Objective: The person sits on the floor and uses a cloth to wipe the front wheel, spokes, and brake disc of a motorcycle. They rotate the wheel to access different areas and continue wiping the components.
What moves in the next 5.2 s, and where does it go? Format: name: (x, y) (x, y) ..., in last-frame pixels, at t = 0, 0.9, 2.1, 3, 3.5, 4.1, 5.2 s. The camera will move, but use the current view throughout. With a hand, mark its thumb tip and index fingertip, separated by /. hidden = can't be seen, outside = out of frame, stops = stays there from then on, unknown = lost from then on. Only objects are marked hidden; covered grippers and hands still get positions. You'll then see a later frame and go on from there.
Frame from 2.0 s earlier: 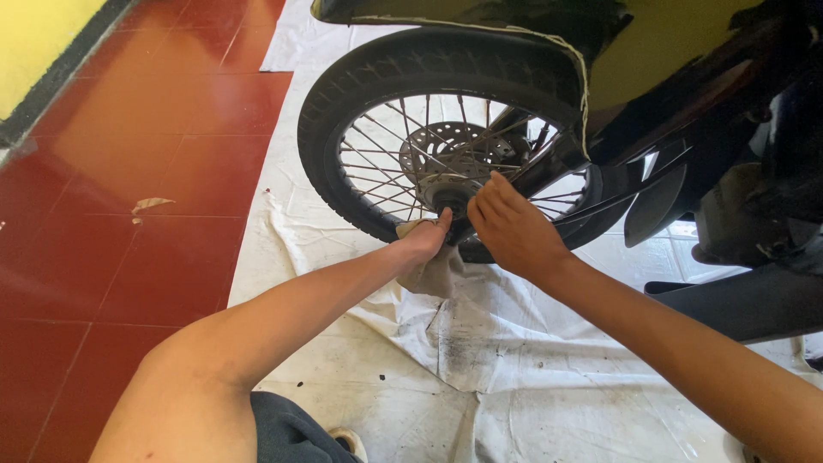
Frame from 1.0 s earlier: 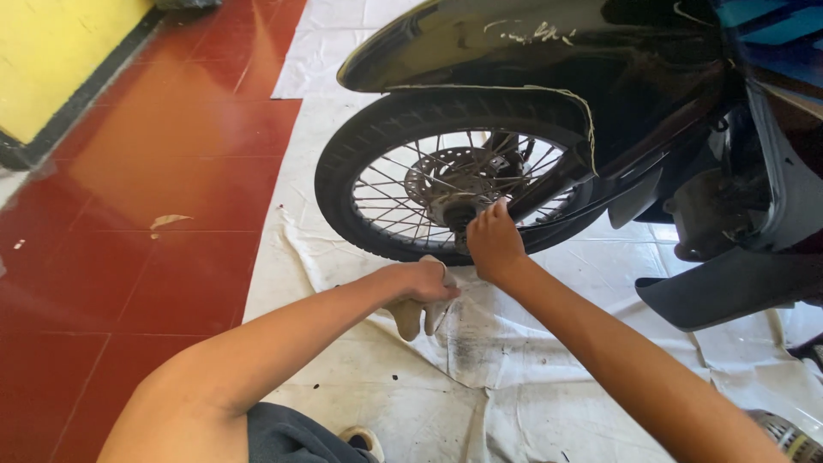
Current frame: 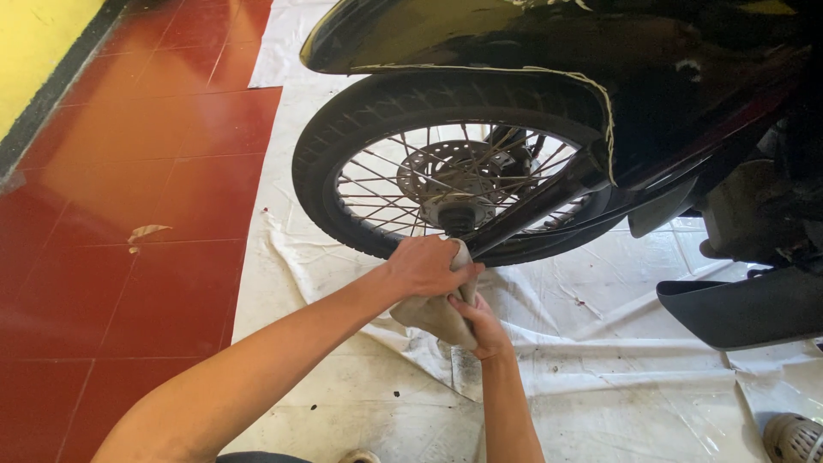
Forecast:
beige cleaning cloth: (440, 309) (490, 276) (507, 275) (502, 218) (519, 223) (565, 189) (640, 198)
left hand: (476, 270)/(445, 267) (456, 239)/(456, 238) (449, 249)/(431, 236) (428, 263)/(411, 250) (447, 266)/(429, 251) (512, 225)/(506, 207) (512, 236)/(504, 229)
right hand: (451, 301)/(452, 283) (503, 270)/(505, 267) (511, 268)/(511, 271) (465, 236)/(486, 216) (486, 227)/(506, 210) (539, 183)/(589, 164) (590, 182)/(637, 159)

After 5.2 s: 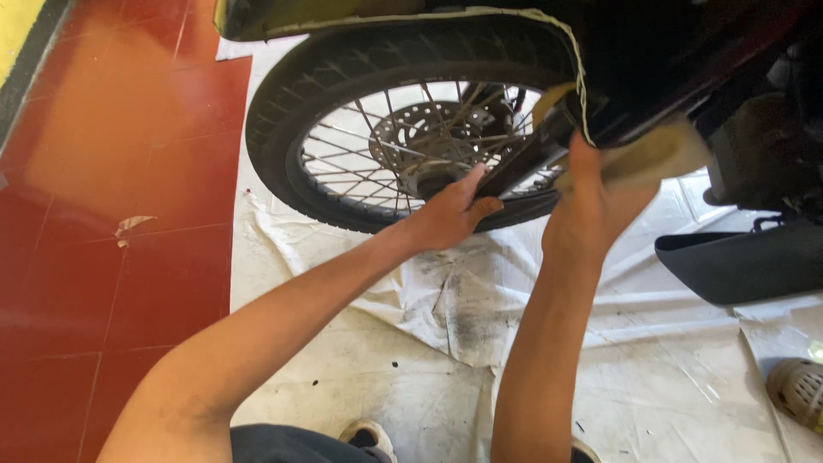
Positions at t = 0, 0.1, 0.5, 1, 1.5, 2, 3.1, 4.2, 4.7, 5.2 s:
beige cleaning cloth: (637, 152) (632, 150) (556, 160) (552, 256) (553, 192) (527, 201) (575, 196) (536, 202) (609, 186) (537, 198)
left hand: (502, 200)/(495, 192) (504, 201)/(497, 185) (506, 197)/(487, 161) (508, 195)/(486, 159) (508, 191)/(488, 156) (512, 193)/(485, 153) (518, 196)/(497, 155) (514, 183)/(486, 146) (510, 184)/(488, 147) (509, 189)/(494, 150)
right hand: (579, 137)/(633, 105) (563, 128)/(662, 111) (502, 142)/(561, 132) (573, 245)/(577, 248) (551, 188)/(580, 182) (524, 199)/(544, 188) (586, 189)/(597, 182) (531, 201)/(550, 197) (589, 195)/(605, 180) (529, 188)/(544, 178)

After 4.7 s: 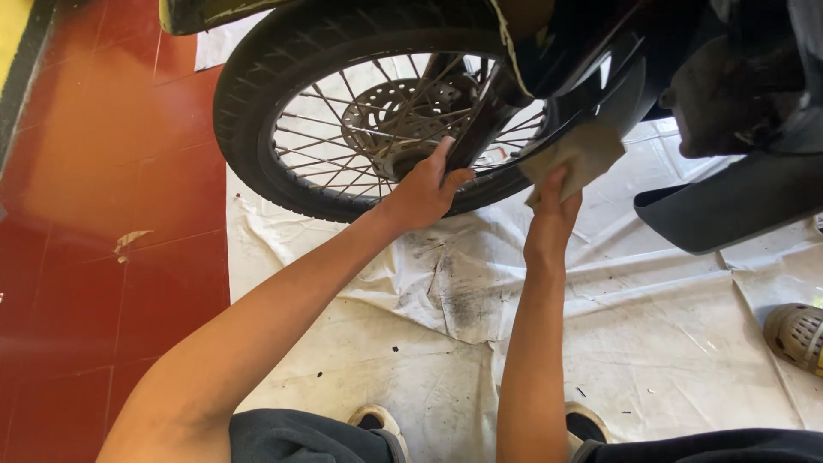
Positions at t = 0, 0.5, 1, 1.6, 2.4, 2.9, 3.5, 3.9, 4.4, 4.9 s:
beige cleaning cloth: (574, 158) (510, 179) (551, 185) (534, 169) (511, 169) (511, 205) (471, 443) (460, 313) (444, 332) (396, 236)
left hand: (474, 165)/(454, 135) (473, 169)/(459, 136) (475, 174)/(456, 140) (472, 180)/(459, 152) (467, 173)/(455, 145) (444, 200)/(438, 175) (449, 209)/(429, 168) (465, 220)/(442, 186) (479, 325)/(473, 311) (393, 203)/(388, 212)
right hand: (555, 169)/(570, 153) (500, 170)/(514, 159) (543, 178)/(567, 178) (554, 161)/(562, 147) (530, 153)/(544, 150) (516, 177)/(539, 178) (474, 400)/(510, 408) (482, 314)/(496, 309) (481, 305)/(447, 285) (489, 202)/(471, 194)

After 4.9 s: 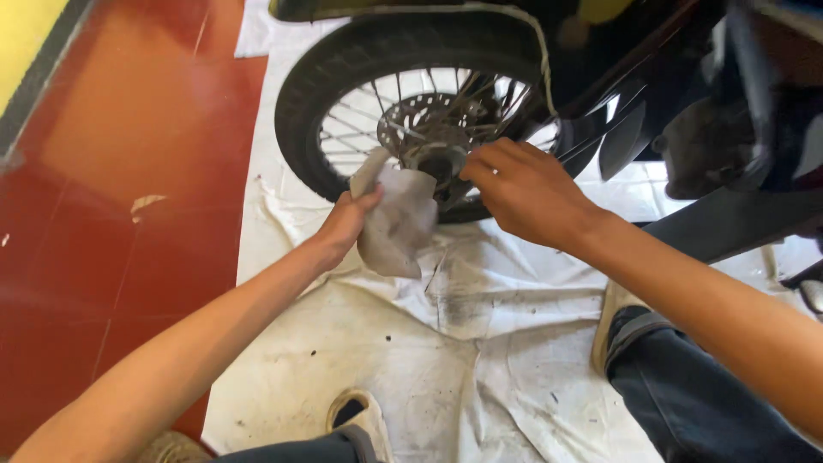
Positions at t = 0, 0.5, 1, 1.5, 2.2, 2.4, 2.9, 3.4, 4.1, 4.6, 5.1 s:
beige cleaning cloth: (393, 216) (455, 169) (438, 174) (450, 182) (374, 253) (403, 213) (416, 208) (411, 210) (430, 181) (445, 182) (394, 150)
left hand: (397, 185)/(387, 196) (456, 189)/(454, 175) (473, 170)/(463, 136) (439, 180)/(451, 146) (370, 234)/(361, 242) (398, 182)/(394, 200) (444, 156)/(437, 171) (442, 167)/(421, 176) (429, 190)/(431, 169) (422, 191)/(430, 177) (408, 139)/(407, 145)
right hand: (483, 184)/(469, 176) (481, 131)/(478, 133) (457, 133)/(439, 117) (472, 130)/(447, 116) (475, 126)/(463, 122) (463, 124)/(452, 120) (465, 123)/(452, 122) (470, 122)/(463, 126) (475, 124)/(468, 128) stops

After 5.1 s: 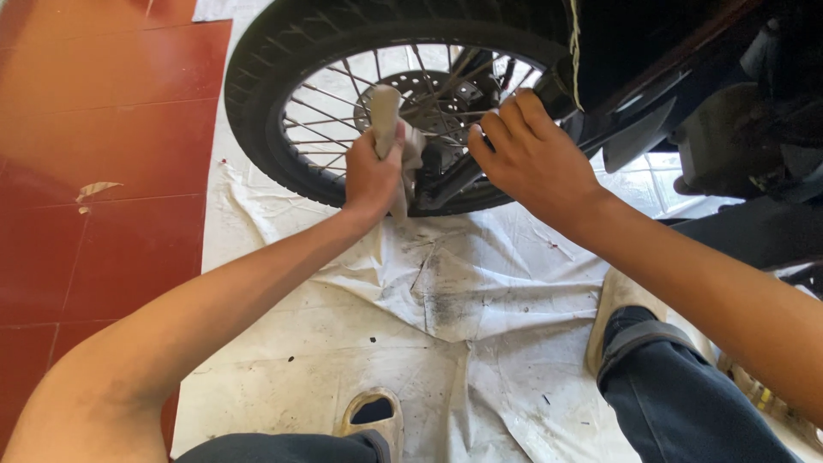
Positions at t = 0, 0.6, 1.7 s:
beige cleaning cloth: (395, 144) (459, 176) (384, 170)
left hand: (411, 132)/(409, 139) (442, 194)/(447, 160) (386, 157)/(384, 160)

